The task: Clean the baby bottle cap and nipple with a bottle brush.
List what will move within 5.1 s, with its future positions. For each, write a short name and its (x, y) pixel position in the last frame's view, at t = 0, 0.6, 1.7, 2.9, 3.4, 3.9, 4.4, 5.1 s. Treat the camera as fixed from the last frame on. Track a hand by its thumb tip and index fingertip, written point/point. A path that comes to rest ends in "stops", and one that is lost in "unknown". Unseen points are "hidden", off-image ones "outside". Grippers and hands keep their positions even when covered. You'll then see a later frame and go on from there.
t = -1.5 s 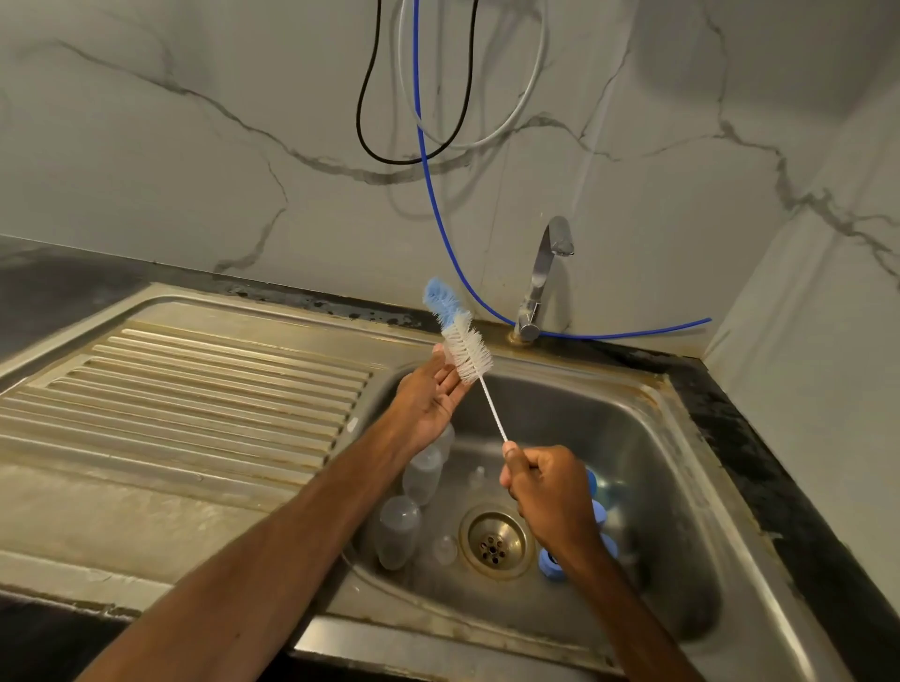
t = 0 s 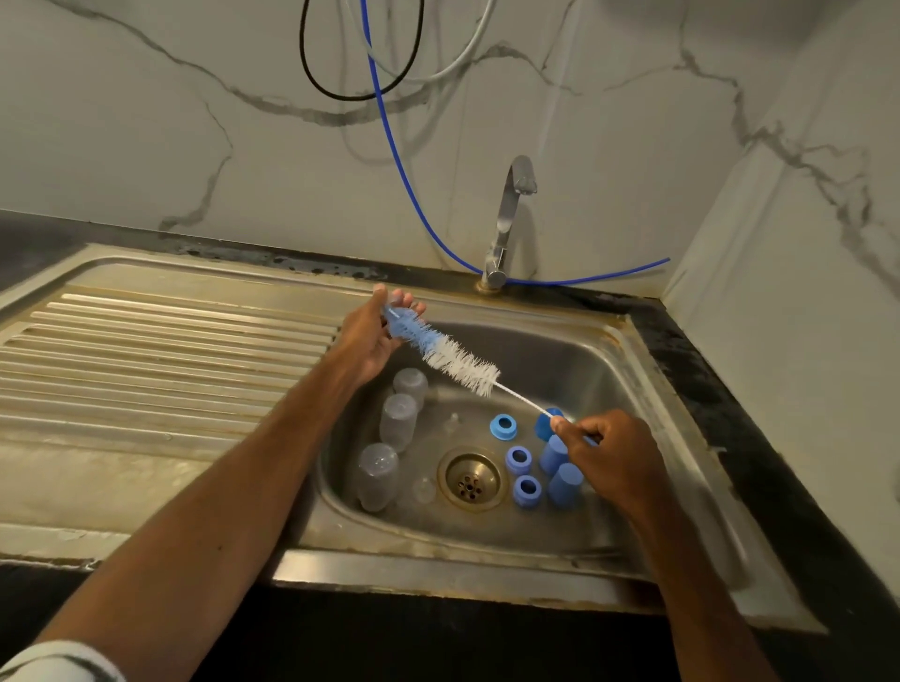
blue and white bottle brush: (478, 375) (471, 353) (448, 366) (446, 364) (457, 353) (442, 363) (478, 318) (451, 295)
left hand: (385, 291)/(407, 299) (396, 293)/(416, 306) (374, 289)/(392, 295) (371, 284)/(387, 285) (372, 285)/(387, 287) (363, 283)/(382, 279) (442, 301)/(450, 299) (434, 301)/(448, 295)
right hand: (555, 421)/(599, 461) (540, 411)/(561, 458) (539, 426)/(547, 438) (541, 422)/(540, 445) (540, 423)/(539, 453) (542, 422)/(532, 460) (529, 411)/(511, 426) (505, 366)/(489, 402)

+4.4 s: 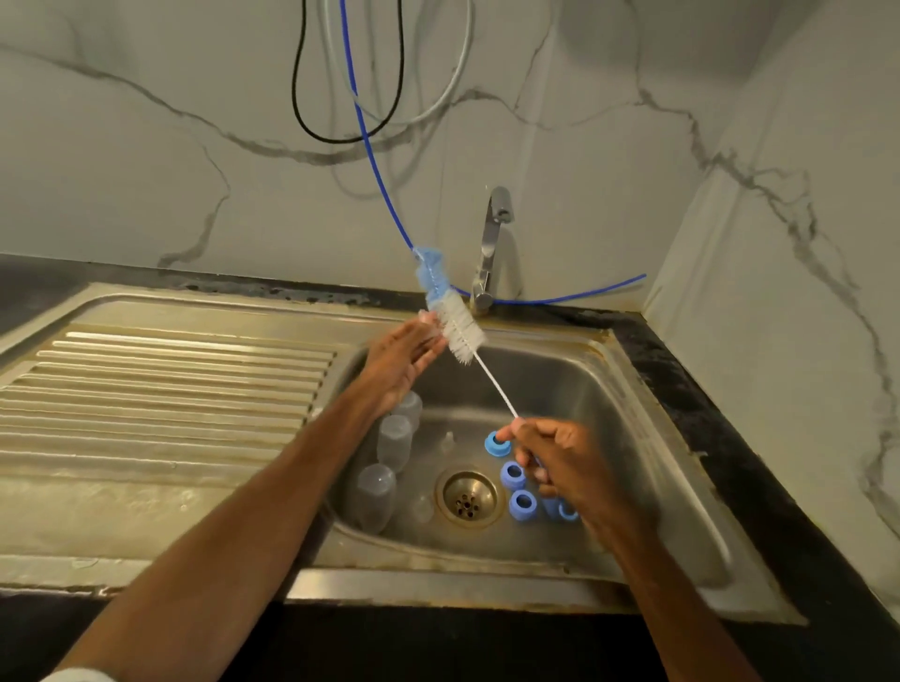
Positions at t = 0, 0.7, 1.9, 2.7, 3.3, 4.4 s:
blue and white bottle brush: (465, 339) (439, 318) (463, 313) (460, 323) (447, 343) (457, 330)
clear baby bottle nipple: hidden hidden (446, 331) (444, 333) (424, 339) (443, 342)
left hand: (432, 324)/(440, 321) (424, 324)/(437, 318) (442, 328)/(455, 326) (443, 337)/(449, 326) (424, 326)/(429, 326) (437, 345)/(439, 336)
right hand: (518, 425)/(502, 440) (494, 383)/(480, 418) (504, 390)/(492, 427) (505, 392)/(494, 430) (498, 407)/(490, 446) (502, 395)/(493, 435)

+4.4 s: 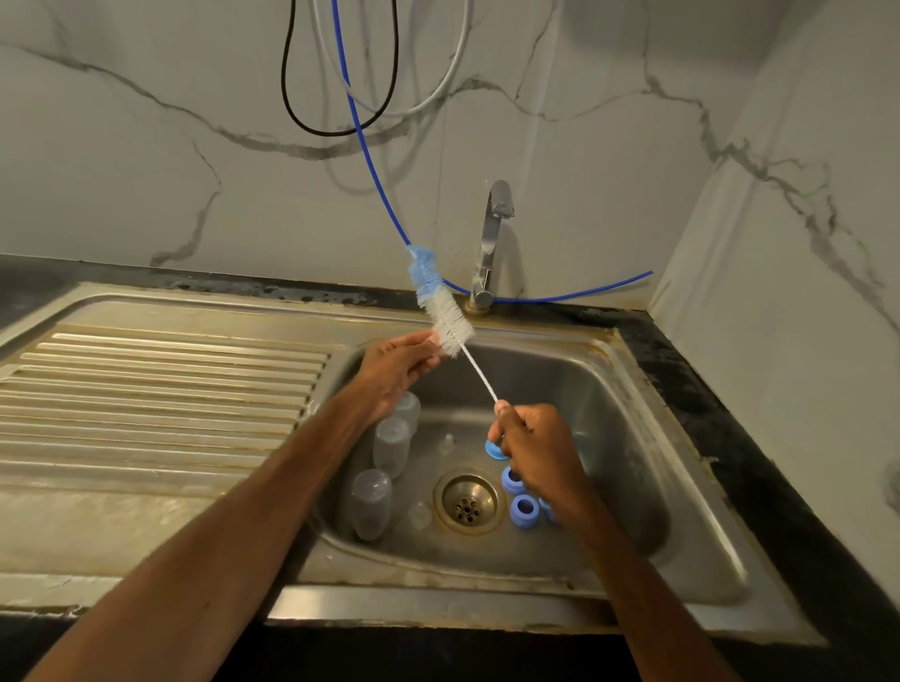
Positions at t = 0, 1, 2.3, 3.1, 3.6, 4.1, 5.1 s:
clear baby bottle nipple: (440, 343) (447, 346) (448, 345) (467, 509) (466, 489) (465, 468) (427, 476)
left hand: (434, 346)/(436, 336) (441, 344)/(447, 339) (439, 349)/(442, 344) (452, 471)/(459, 465) (481, 497)/(486, 486) (457, 456)/(465, 453) (451, 460)/(458, 444)
right hand: (501, 399)/(492, 441) (502, 393)/(493, 435) (501, 386)/(488, 423) (507, 388)/(501, 426) (503, 387)/(500, 424) (504, 387)/(498, 424) (505, 387)/(510, 428)

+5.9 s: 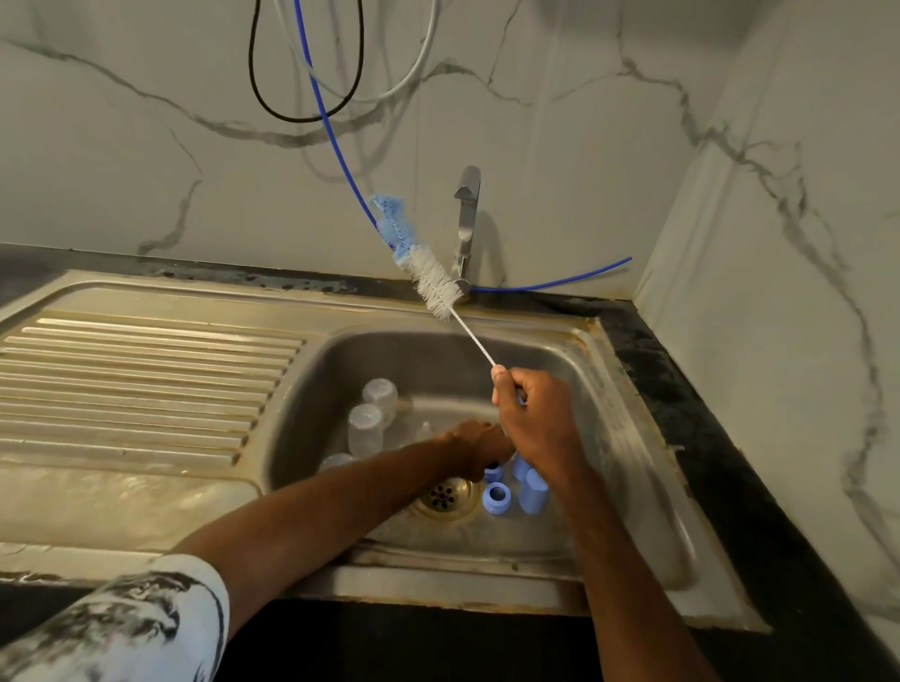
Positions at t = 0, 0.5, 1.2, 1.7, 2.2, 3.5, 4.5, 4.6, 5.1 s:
blue and white bottle brush: (440, 294) (435, 295) (425, 331) (418, 359) (422, 369) (401, 331) (393, 340) (377, 349) (393, 333)
periwinkle blue bottle ring cap: (494, 472) (488, 447) (388, 329) (328, 310) (379, 329) (410, 335) (403, 329) (384, 329) (406, 336)
left hand: (489, 464)/(494, 453) (478, 449)/(482, 433) (386, 313)/(404, 323) (325, 295)/(342, 305) (376, 310)/(388, 318) (410, 318)/(424, 328) (392, 313)/(415, 326) (373, 313)/(398, 325) (396, 319)/(419, 332)
right hand: (499, 363)/(502, 404) (496, 366)/(497, 404) (489, 413)/(478, 429) (481, 410)/(486, 438) (482, 425)/(491, 472) (464, 406)/(458, 419) (441, 427)/(446, 418) (437, 435)/(439, 425) (446, 410)/(452, 406)

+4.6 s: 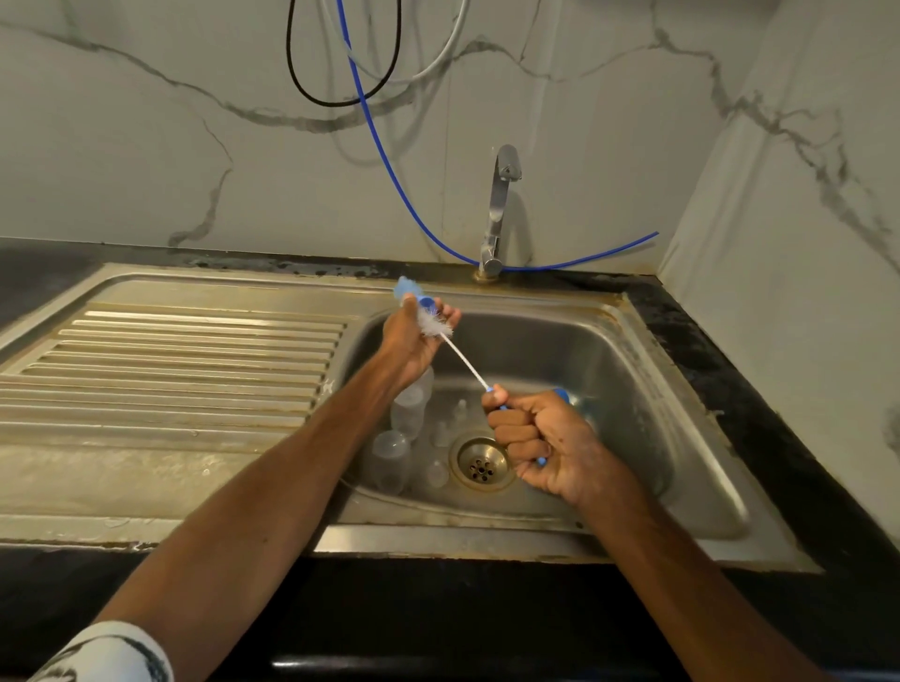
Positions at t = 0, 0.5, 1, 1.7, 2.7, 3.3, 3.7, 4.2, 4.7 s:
blue and white bottle brush: (436, 326) (449, 311) (459, 311) (449, 302) (459, 322) (441, 344) (468, 352) (467, 347) (466, 301)
periwinkle blue bottle ring cap: (426, 309) (449, 315) (456, 310) (461, 313) (446, 306) (410, 303) (427, 316) (366, 293) (438, 292)
left hand: (413, 294)/(437, 306) (438, 300)/(459, 312) (445, 296)/(466, 307) (456, 300)/(469, 311) (440, 296)/(453, 306) (396, 289)/(423, 303) (420, 294)/(435, 306) (362, 280)/(380, 287) (427, 276)/(447, 279)
right hand: (496, 407)/(501, 397) (503, 383)/(511, 378) (499, 388)/(515, 385) (503, 375)/(489, 404) (526, 389)/(532, 395) (526, 405)/(527, 420) (549, 412)/(565, 463) (567, 417)/(563, 452) (536, 389)/(510, 407)

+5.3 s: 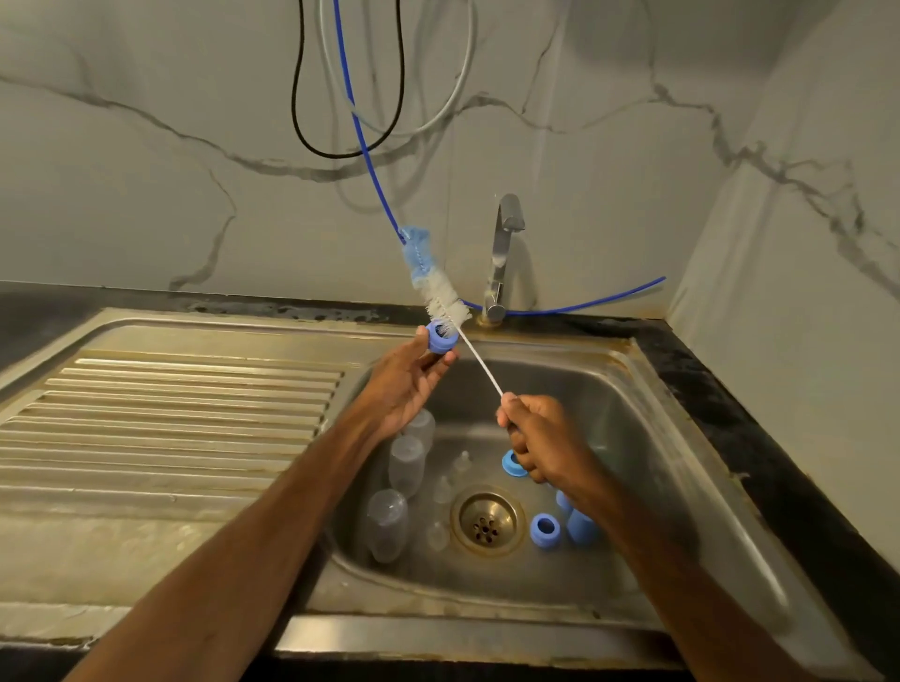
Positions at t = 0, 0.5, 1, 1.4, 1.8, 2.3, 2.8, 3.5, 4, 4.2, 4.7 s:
blue and white bottle brush: (450, 312) (445, 330) (424, 339) (437, 332) (427, 333) (425, 353) (446, 320) (459, 325) (451, 351) (462, 333) (439, 342)
periwinkle blue bottle ring cap: (442, 336) (433, 345) (428, 343) (425, 342) (422, 348) (412, 352) (452, 354) (457, 351) (429, 352) (448, 351) (430, 353)
left hand: (423, 329)/(441, 333) (422, 337)/(437, 337) (412, 340)/(426, 338) (418, 335)/(426, 329) (411, 334)/(424, 335) (406, 338)/(417, 336) (440, 343)/(453, 346) (441, 344)/(451, 342) (416, 347)/(435, 348) (430, 345)/(451, 347) (426, 352)/(439, 346)
right hand: (509, 395)/(504, 427) (496, 410)/(499, 450) (483, 416)/(487, 457) (491, 407)/(492, 445) (489, 412)/(491, 451) (485, 429)/(490, 470) (492, 398)/(490, 438) (506, 404)/(505, 444) (503, 427)/(507, 465) (505, 418)/(508, 456) (495, 419)/(502, 462)

